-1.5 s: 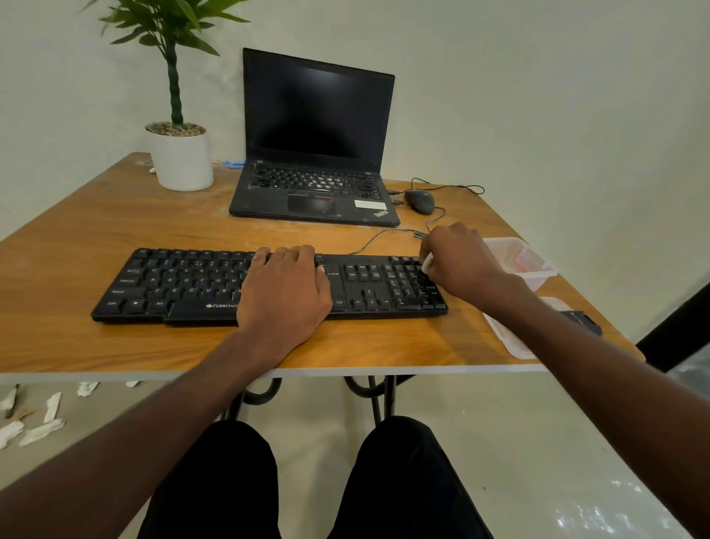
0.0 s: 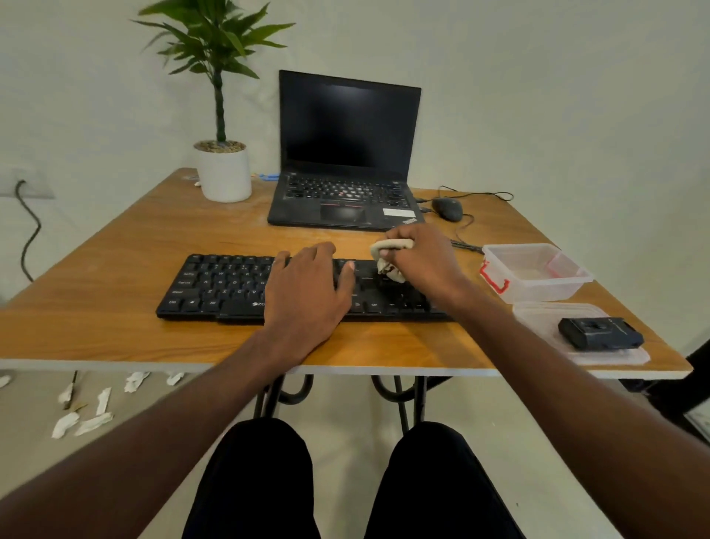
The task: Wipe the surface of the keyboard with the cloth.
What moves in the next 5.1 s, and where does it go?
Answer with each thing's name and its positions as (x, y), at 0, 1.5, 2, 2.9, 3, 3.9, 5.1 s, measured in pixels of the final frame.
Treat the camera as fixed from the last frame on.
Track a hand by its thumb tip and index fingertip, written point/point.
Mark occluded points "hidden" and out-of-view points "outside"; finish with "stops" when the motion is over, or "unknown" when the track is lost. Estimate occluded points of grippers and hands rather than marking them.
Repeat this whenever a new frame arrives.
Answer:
cream cleaning cloth: (389, 257) (188, 266) (207, 279) (213, 269) (219, 278) (228, 273) (289, 268)
left hand: (350, 261)/(335, 249) (216, 318)/(189, 237) (217, 319)/(188, 237) (218, 319)/(195, 243) stops
right hand: (383, 251)/(378, 244) (198, 268)/(186, 265) (210, 279)/(196, 283) (218, 280)/(197, 279) (219, 283)/(200, 283) (234, 279)/(220, 279) (296, 265)/(276, 267)

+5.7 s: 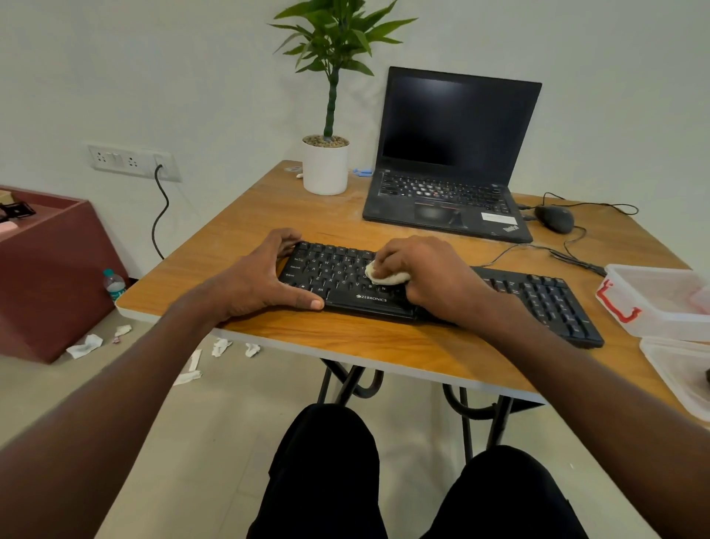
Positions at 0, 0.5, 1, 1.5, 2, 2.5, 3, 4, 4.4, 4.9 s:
cream cleaning cloth: (386, 276) (408, 268) (420, 269) (401, 283) (461, 275) (435, 290) (474, 288) (499, 300) (531, 292) (548, 295)
left hand: (320, 308)/(304, 237) (337, 289)/(314, 227) (361, 264)/(365, 253) (357, 268)/(362, 255) (356, 268)/(361, 256) (356, 268)/(362, 256) (395, 273)/(387, 252) (412, 290)/(396, 267) (411, 289)/(407, 270) (478, 317)/(473, 284)
right hand: (406, 282)/(378, 276) (420, 276)/(392, 260) (429, 278)/(405, 264) (418, 296)/(387, 285) (472, 287)/(449, 265) (448, 300)/(421, 285) (491, 297)/(461, 279) (516, 301)/(494, 288) (541, 290)/(517, 280) (560, 305)/(539, 282)

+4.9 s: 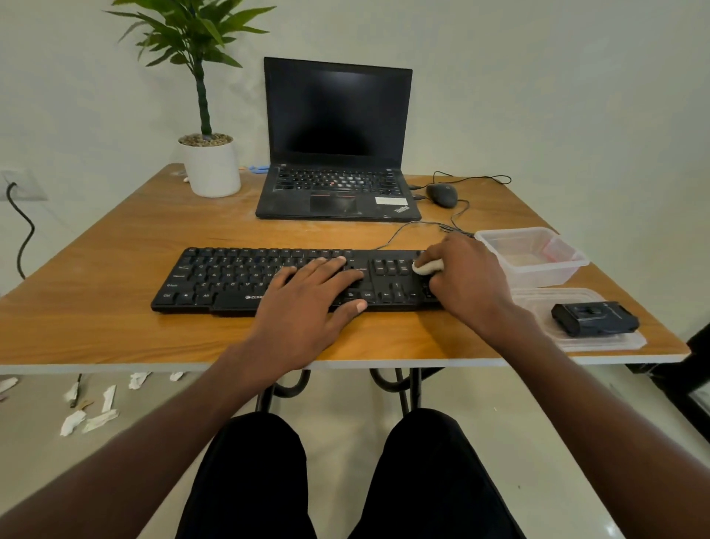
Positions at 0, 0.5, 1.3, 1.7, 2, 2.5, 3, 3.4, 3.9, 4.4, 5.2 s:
cream cleaning cloth: (427, 267) (429, 275) (433, 273) (457, 273) (413, 282) (407, 281) (397, 254) (412, 271) (362, 256) (186, 264) (169, 283)
left hand: (361, 299)/(360, 267) (362, 299)/(358, 268) (361, 303)/(354, 271) (361, 303)/(354, 271) (361, 302)/(354, 270) (363, 301)/(352, 264) (329, 277)/(310, 258) (283, 279)/(264, 258) (217, 313)/(205, 242) (198, 324)/(177, 239) (192, 328)/(177, 236)
right hand: (437, 275)/(419, 257) (447, 281)/(431, 262) (430, 285)/(415, 258) (463, 275)/(464, 262) (422, 289)/(402, 272) (416, 287)/(398, 266) (402, 251)/(396, 240) (416, 278)/(405, 252) (348, 252)/(350, 238) (175, 267)/(172, 250) (170, 287)/(145, 289)

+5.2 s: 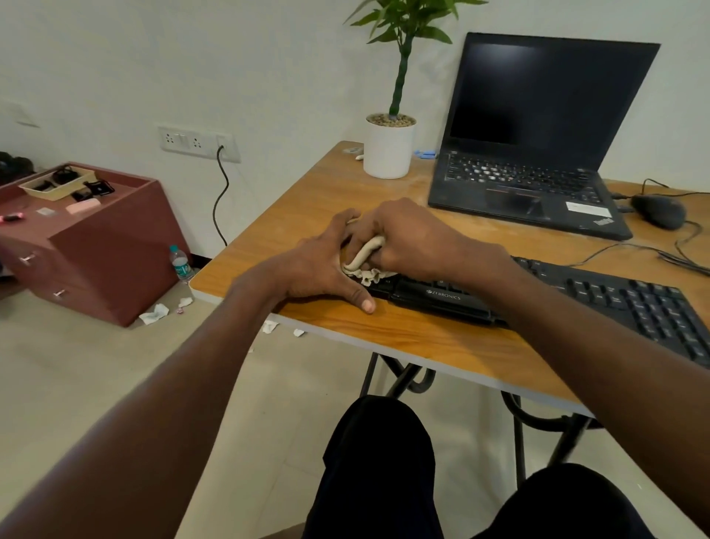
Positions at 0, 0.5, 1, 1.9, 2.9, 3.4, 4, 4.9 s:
cream cleaning cloth: (364, 260) (374, 272) (401, 264) (423, 268) (450, 278) (479, 300) (479, 284) (541, 319)
left hand: (377, 309)/(366, 214) (368, 309)/(368, 218) (366, 308)/(370, 221) (367, 307)/(371, 223) (399, 239)/(404, 232) (391, 239)/(402, 233) (393, 238)/(402, 225) (463, 266)/(462, 234)
right hand: (363, 265)/(344, 261) (385, 276)/(358, 277) (401, 264)/(385, 256) (420, 256)/(405, 250) (450, 279)/(426, 277) (484, 300)/(457, 300) (482, 287)/(461, 275) (538, 321)/(518, 318)

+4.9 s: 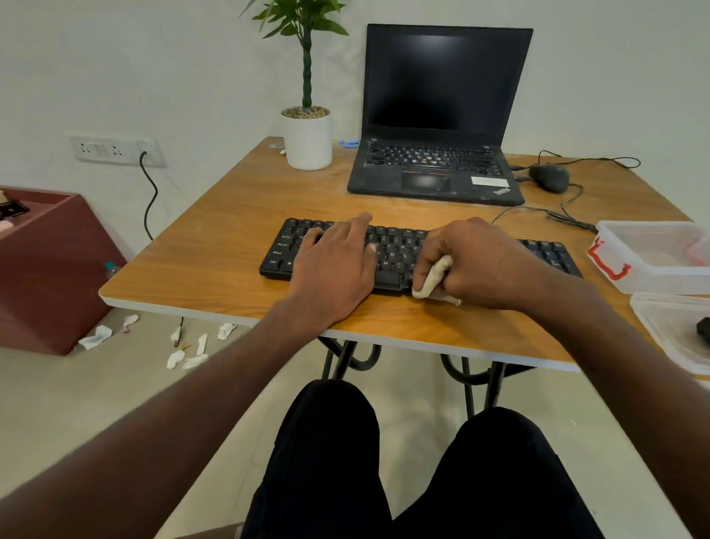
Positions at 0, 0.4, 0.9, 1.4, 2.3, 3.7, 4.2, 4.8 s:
cream cleaning cloth: (434, 280) (438, 263) (436, 264) (478, 274) (503, 283) (517, 284) (526, 283) (531, 279)
left hand: (369, 243)/(368, 213) (386, 251)/(381, 240) (392, 260)/(389, 254) (411, 269)/(389, 257) (435, 291)/(431, 257) (420, 282)/(409, 255) stops
right hand: (433, 282)/(414, 282) (445, 262)/(425, 253) (438, 264)/(426, 244) (477, 280)/(461, 257) (505, 289)/(493, 265) (507, 294)/(510, 272) (519, 291)/(529, 268) (509, 288)/(519, 263)

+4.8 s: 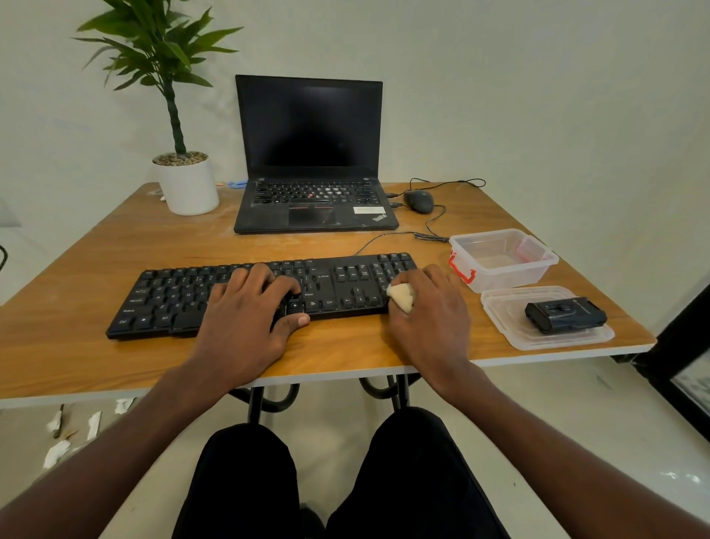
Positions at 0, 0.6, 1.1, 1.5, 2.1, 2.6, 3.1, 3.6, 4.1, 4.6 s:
cream cleaning cloth: (401, 296) (413, 282) (387, 296) (389, 292) (395, 291) (409, 286) (426, 285) (420, 293) (404, 297) (414, 276)
left hand: (303, 315)/(292, 291) (305, 311)/(293, 291) (351, 312)/(348, 289) (347, 312)/(343, 291) stops
right hand: (384, 306)/(389, 283) (403, 293)/(402, 270) (383, 307)/(371, 282) (392, 304)/(376, 279) (400, 298)/(379, 284) (416, 296)/(393, 284) (431, 292)/(408, 287) (423, 298)/(407, 295) (397, 301)/(398, 288) (416, 281)/(408, 268)

